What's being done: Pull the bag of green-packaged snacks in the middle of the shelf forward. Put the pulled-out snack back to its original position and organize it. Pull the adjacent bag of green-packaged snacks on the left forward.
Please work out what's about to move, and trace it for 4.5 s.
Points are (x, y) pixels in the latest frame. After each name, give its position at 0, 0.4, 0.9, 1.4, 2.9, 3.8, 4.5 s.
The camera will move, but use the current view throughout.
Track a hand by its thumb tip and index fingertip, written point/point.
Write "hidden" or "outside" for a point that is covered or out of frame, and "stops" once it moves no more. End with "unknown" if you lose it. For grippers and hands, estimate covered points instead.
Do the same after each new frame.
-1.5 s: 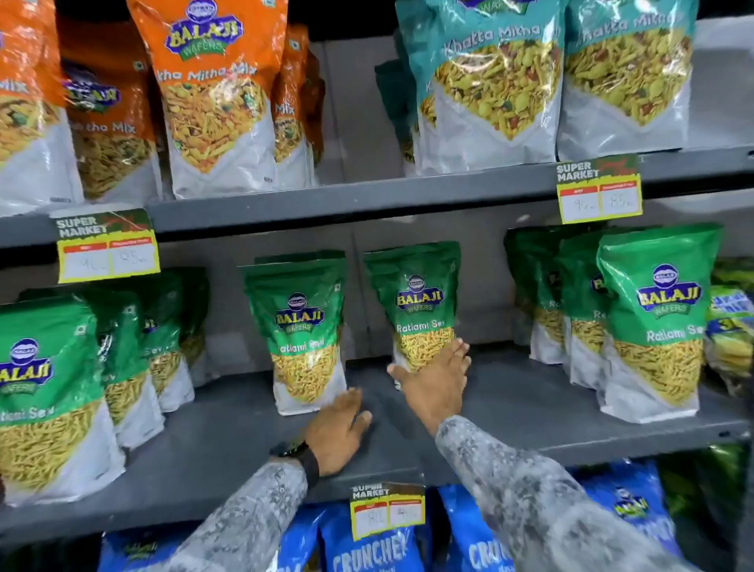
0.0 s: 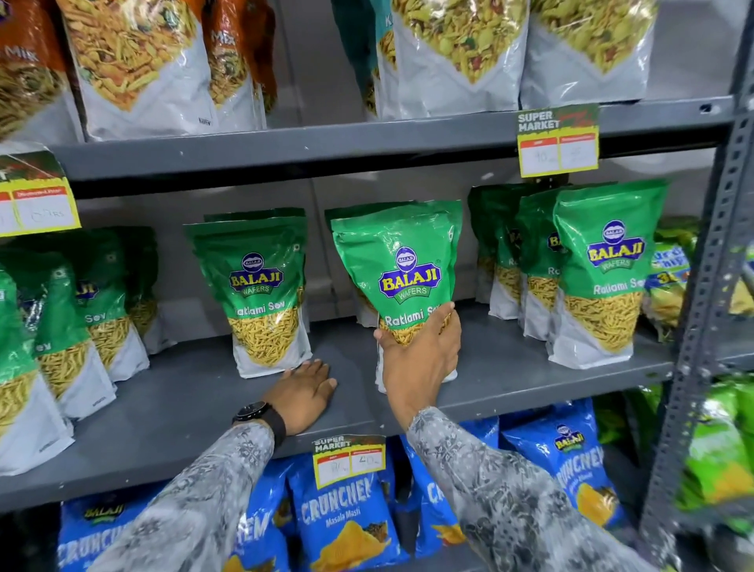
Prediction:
green Balaji Ratlami Sev bag: (258, 296) (258, 296) (258, 296) (258, 296) (247, 313) (230, 340) (235, 335)
left hand: (331, 379)/(326, 363) (331, 380)/(324, 364) (331, 379)/(326, 363) (253, 382)/(255, 364) (186, 392)/(186, 384) stops
right hand: (377, 330)/(453, 307) (380, 338)/(460, 312) (378, 334)/(457, 310) (330, 319)/(426, 280) (207, 364)/(293, 336) (176, 402)/(288, 365) (198, 413)/(284, 367)

